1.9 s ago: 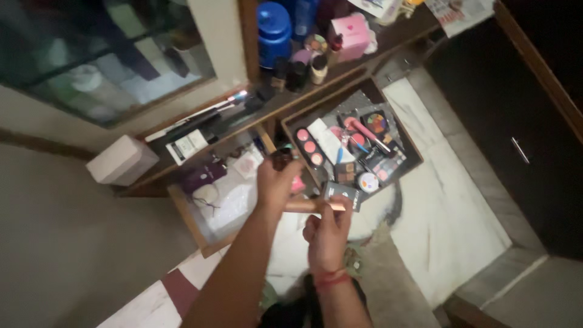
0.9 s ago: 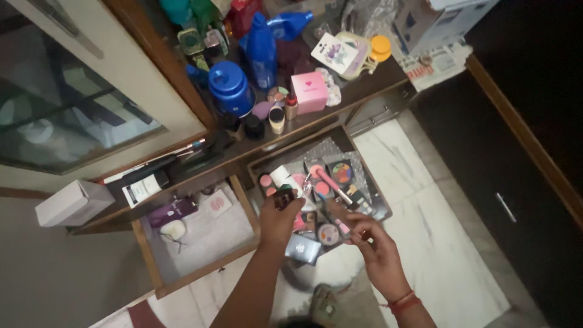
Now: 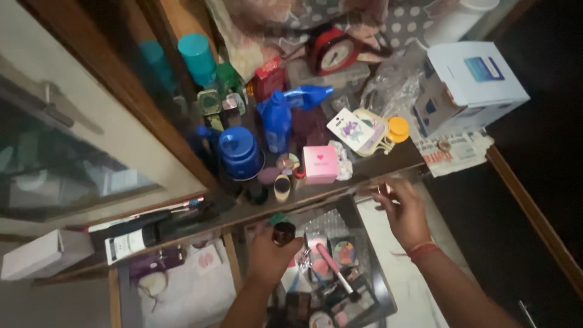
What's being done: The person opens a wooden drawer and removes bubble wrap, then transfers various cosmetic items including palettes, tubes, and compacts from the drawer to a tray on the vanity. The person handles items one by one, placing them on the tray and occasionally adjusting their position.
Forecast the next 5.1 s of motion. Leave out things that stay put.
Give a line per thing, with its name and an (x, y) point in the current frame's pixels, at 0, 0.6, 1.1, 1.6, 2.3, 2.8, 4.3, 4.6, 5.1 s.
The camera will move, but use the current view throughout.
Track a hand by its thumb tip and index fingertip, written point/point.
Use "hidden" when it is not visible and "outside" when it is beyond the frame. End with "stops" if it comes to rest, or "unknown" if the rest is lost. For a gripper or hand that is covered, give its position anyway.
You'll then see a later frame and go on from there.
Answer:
beige concealer tube: (373, 190) (370, 167) (379, 159) stops
small green-topped box: (277, 220) (281, 213) (333, 226) (349, 214) (322, 208) (324, 205) hidden (356, 226) (356, 226)
small dark maroon bottle: (283, 234) (285, 230) (322, 233) (306, 242) (309, 251) (298, 251) (319, 222) (302, 222) (300, 230)
small hot-pink box: (292, 261) (310, 261) (325, 261) (310, 271) (312, 278) (301, 277) hidden (275, 259) (286, 266)
left hand: (300, 241)/(286, 232) (303, 237)/(288, 225) (341, 242)/(338, 238) (320, 252)/(320, 250) (321, 260)/(315, 250) (314, 258)/(307, 250) (297, 248)/(285, 244) (265, 244)/(264, 239) (280, 237)/(282, 234)
right hand: (377, 196)/(378, 182) (376, 169)/(374, 152) (357, 237)/(348, 206) (352, 225)/(353, 208) (338, 245)/(319, 211) (328, 219)/(329, 198) (311, 232)/(312, 214) (299, 236)/(294, 218) (284, 280)/(272, 247)

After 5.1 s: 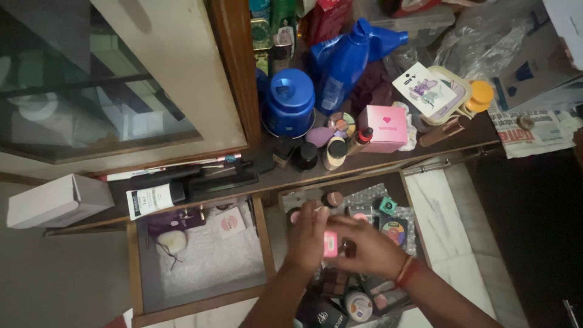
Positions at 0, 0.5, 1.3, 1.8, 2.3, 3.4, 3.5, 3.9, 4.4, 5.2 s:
small hot-pink box: (329, 244) (358, 192) (361, 201) (362, 195) (275, 279) outside outside outside outside (265, 306)
left hand: (321, 211)/(318, 206) (261, 226)/(258, 219) (192, 263)/(190, 257) (224, 245)/(227, 243) (261, 248)/(290, 254) (221, 301)/(249, 276) (224, 306)/(244, 270) outside/(238, 258) outside/(260, 270) (266, 324)/(253, 266)
right hand: (330, 260)/(320, 222) (360, 203)/(367, 182) (361, 199)/(374, 187) (354, 204)/(368, 198) (278, 304)/(281, 266) outside/(237, 315) outside/(231, 318) outside outside/(278, 282) (277, 321)/(277, 278)

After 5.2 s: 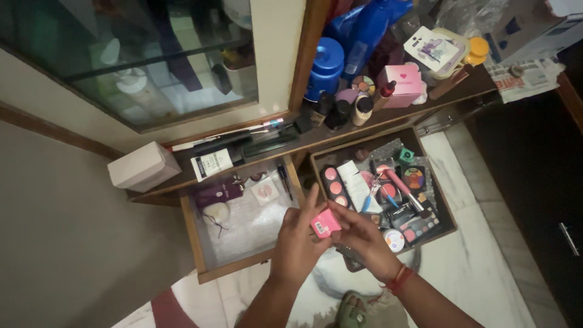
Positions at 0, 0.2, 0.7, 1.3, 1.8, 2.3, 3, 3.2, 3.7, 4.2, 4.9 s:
small hot-pink box: (325, 223) (324, 225) (327, 229) (328, 228) (328, 224) (322, 229) (323, 229) (323, 228) (323, 229) (326, 226) (391, 161)
left hand: (329, 236)/(314, 185) (333, 239)/(316, 187) (329, 247)/(322, 212) (331, 249)/(318, 204) (330, 242)/(318, 209) (324, 240)/(309, 216) (326, 248)/(310, 226) (327, 249)/(309, 225) (326, 249)/(310, 224) (327, 246)/(311, 222) (329, 222)/(321, 197)
right hand: (337, 236)/(329, 205) (337, 237)/(331, 201) (336, 242)/(333, 204) (334, 242)/(334, 205) (343, 221)/(325, 213) (336, 220)/(318, 221) (335, 225)/(319, 225) (336, 226)/(319, 222) (336, 224)/(319, 221) (337, 221)/(321, 220) (400, 167)/(400, 148)

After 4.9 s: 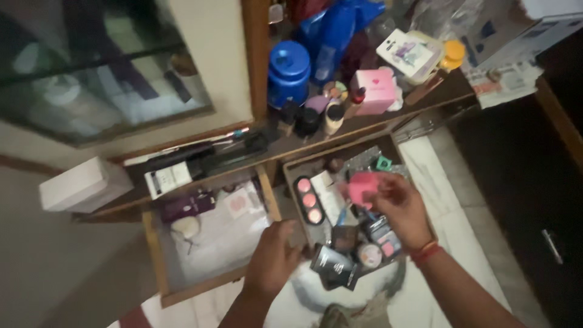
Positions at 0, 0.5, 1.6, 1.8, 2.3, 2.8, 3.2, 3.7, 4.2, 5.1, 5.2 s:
small hot-pink box: (363, 188) (376, 162) (365, 154) stops
white square compact with pink print: (238, 203) (238, 203) (238, 203) (241, 208) (235, 226) (369, 215) (360, 228) stops
slim gold makeup pencil: hidden hidden hidden hidden hidden hidden hidden hidden hidden (249, 229) (263, 230)
dark navy mascara tube: (258, 187) (258, 187) (258, 187) (258, 187) (258, 187) (258, 187) (258, 187) (258, 187) (252, 184) (259, 238) (275, 233)
left hand: (300, 250)/(293, 224) (303, 220)/(299, 204) (208, 262)/(201, 254) (196, 266)/(194, 255) (203, 263)/(200, 251) (244, 240)/(243, 230) (237, 244)/(235, 236) (189, 256)/(186, 246) (180, 261)/(183, 251) (255, 237)/(256, 235) (270, 230)/(271, 237)
right hand: (372, 196)/(373, 175) (382, 166)/(382, 145) (242, 228)/(251, 216) (236, 222)/(248, 204) (235, 243)/(242, 216) (362, 229)/(374, 210) (353, 243)/(361, 216) (247, 236)/(250, 215) (249, 194)/(257, 183) (262, 258)/(260, 261) (281, 256)/(278, 260)

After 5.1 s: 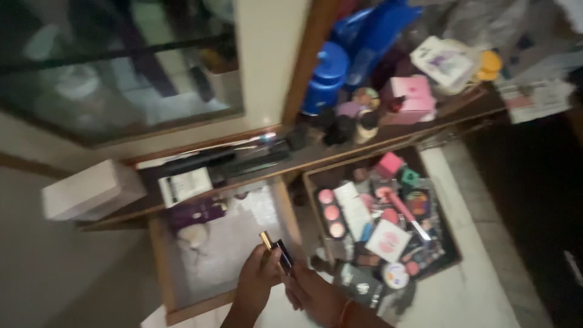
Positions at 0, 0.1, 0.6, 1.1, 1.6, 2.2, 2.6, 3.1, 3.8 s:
slim gold makeup pencil: (268, 243) (283, 245) (383, 227) (398, 220) (347, 162) (330, 179) stops
dark navy mascara tube: (284, 256) (302, 251) (406, 235) (421, 210) (465, 175) (387, 169) (364, 177) hidden hidden
purple drawstring pouch: (196, 213) (196, 213) (196, 213) (196, 213) (196, 213) (196, 213) (196, 213) (196, 213) (219, 248)
left hand: (277, 254)/(276, 251) (293, 246)/(292, 254) (393, 239)/(391, 238) (392, 222)/(385, 220) (331, 174)/(330, 169) (284, 198)/(284, 193) (208, 244)/(206, 239) (174, 259)/(173, 251) (185, 269)/(164, 253)
right hand: (286, 278)/(283, 280) (307, 276)/(303, 280) (397, 258)/(402, 263) (424, 228)/(433, 228) (474, 192)/(465, 202) (396, 192)/(401, 184) (356, 203)/(356, 199) (213, 235)/(221, 218) (240, 236)/(241, 240)

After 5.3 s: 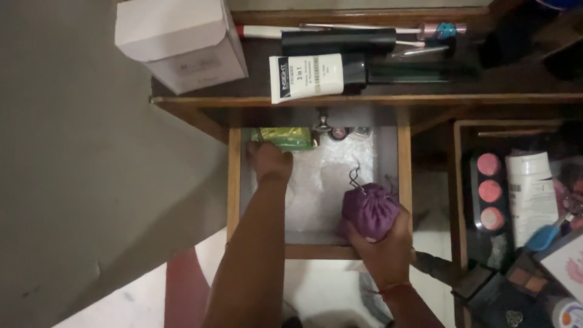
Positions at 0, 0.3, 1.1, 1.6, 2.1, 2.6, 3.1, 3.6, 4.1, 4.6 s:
purple drawstring pouch: (370, 211) (371, 212) (366, 211) (367, 210) (363, 215) (362, 211) (380, 217) (382, 253) (456, 241) outside
round white powder puff: (266, 158) (266, 158) (281, 165) (291, 170) (288, 143) (283, 174) (267, 198) (240, 235) (268, 205) outside
pink, yellow and green sachets: (284, 138) (284, 138) (284, 138) (284, 138) (285, 146) (280, 165) (266, 189) (257, 213) (301, 180) outside
thin metal tweezers: (259, 136) (259, 141) (301, 173) (267, 156) (260, 159) (251, 163) (237, 178) (191, 211) (220, 164) outside
small gold-capped lip tube: (315, 138) (315, 138) (315, 138) (315, 138) (315, 153) (315, 171) (348, 184) (348, 184) hidden hidden
left hand: (287, 156)/(277, 152) (275, 163)/(271, 162) (300, 218)/(290, 178) (288, 158)/(269, 165) (275, 127)/(272, 128) (284, 162)/(270, 170) (271, 188)/(253, 196) (235, 223)/(237, 223) (265, 195)/(263, 183) outside
right hand: (346, 227)/(390, 205) (347, 228)/(388, 206) (344, 227)/(383, 208) (345, 225)/(382, 208) (342, 228)/(375, 212) (343, 228)/(375, 217) (358, 230)/(394, 218) (364, 277)/(414, 247) (449, 254)/(518, 236) outside

